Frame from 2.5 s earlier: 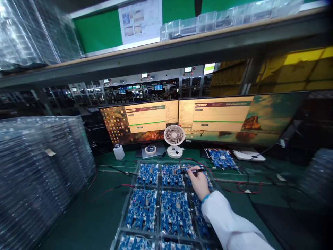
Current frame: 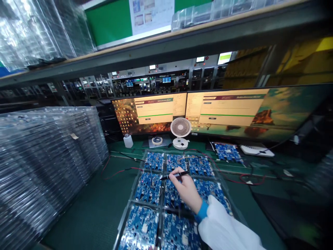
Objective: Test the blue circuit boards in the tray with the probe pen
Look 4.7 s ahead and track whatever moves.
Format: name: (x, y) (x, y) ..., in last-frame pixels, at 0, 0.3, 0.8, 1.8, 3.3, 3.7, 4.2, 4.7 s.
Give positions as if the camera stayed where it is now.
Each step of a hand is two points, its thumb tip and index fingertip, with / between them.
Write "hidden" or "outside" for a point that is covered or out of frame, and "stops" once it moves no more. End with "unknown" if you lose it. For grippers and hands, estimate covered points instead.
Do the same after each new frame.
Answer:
black probe pen: (176, 175) (202, 200) (235, 233) (275, 213) (266, 211) stops
red and black power lead: (241, 178) (241, 178) (241, 178) (241, 178) (234, 171) (247, 173) (254, 177) (277, 185)
right hand: (170, 173)/(171, 178) (196, 197)/(196, 201) (247, 237)/(237, 235) (283, 212)/(276, 211) (275, 209)/(267, 211) (274, 209)/(267, 211) (274, 209)/(269, 210) (272, 206)/(267, 208)

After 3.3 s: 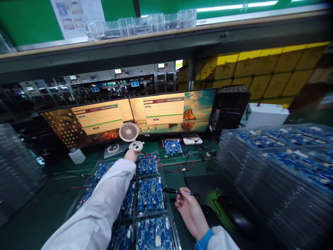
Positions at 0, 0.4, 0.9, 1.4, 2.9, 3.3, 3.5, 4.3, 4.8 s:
black probe pen: (180, 192) (180, 192) (181, 191) (183, 190) (190, 187) (192, 192) (193, 192) (188, 186) (182, 188)
red and black power lead: (166, 164) (164, 164) (163, 165) (165, 167) (171, 186) (174, 197) (175, 197) (172, 164) (172, 164)
orange and black test cable: hidden hidden hidden (166, 176) (160, 175) (161, 177) (163, 169) (175, 199) (166, 197)
left hand: (136, 154)/(136, 153) (136, 161)/(141, 159) (132, 168)/(137, 170) (142, 165)/(143, 166) (150, 180)/(147, 188) (147, 179)/(148, 182) (151, 171)/(152, 173) (168, 212)/(170, 219) (150, 203)/(151, 207)
right hand: (182, 189)/(183, 191) (182, 189)/(183, 191) (183, 189)/(184, 190) (185, 186)/(184, 188) (182, 190)/(184, 189) (190, 199)/(188, 195) (191, 200)/(189, 195) (180, 189)/(183, 189) (180, 197)/(175, 194)

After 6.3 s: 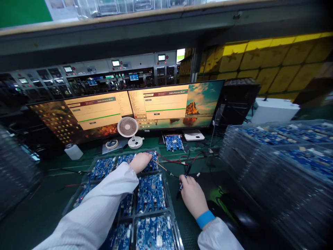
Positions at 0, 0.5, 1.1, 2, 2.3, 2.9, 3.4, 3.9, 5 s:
red and black power lead: (173, 161) (173, 161) (173, 161) (173, 161) (173, 161) (159, 158) (169, 121) (162, 134) (159, 137)
left hand: (148, 159)/(149, 161) (150, 158)/(150, 158) (149, 159)/(150, 159) (149, 160)/(150, 161) (148, 161)/(151, 160) (130, 155)/(130, 160) (153, 117)/(153, 118) (146, 143)/(146, 141) (139, 151)/(140, 149)
right hand: (186, 187)/(179, 181) (184, 188)/(178, 182) (183, 188)/(176, 179) (182, 188)/(176, 179) (182, 187)/(176, 179) (182, 188)/(177, 178) (183, 189)/(176, 178) (181, 189)/(174, 180) (180, 188)/(175, 181)

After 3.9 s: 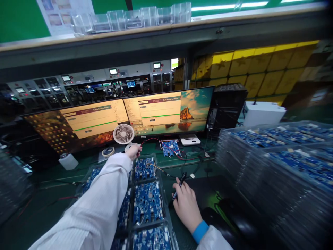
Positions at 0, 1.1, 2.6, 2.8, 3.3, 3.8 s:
black probe pen: (179, 187) (179, 188) (179, 189) (178, 189) (180, 188) (175, 221)
red and black power lead: (158, 140) (155, 143) (156, 144) (156, 144) (154, 145) (141, 150)
left hand: (142, 149)/(143, 148) (135, 158)/(137, 156) (136, 159)/(137, 156) (136, 160)/(137, 157) (135, 161)/(135, 153) (111, 231)/(119, 203)
right hand: (179, 197)/(171, 187) (177, 195)/(172, 188) (177, 195)/(173, 189) (177, 195)/(172, 190) (176, 194)/(173, 189) (165, 218)/(160, 213)

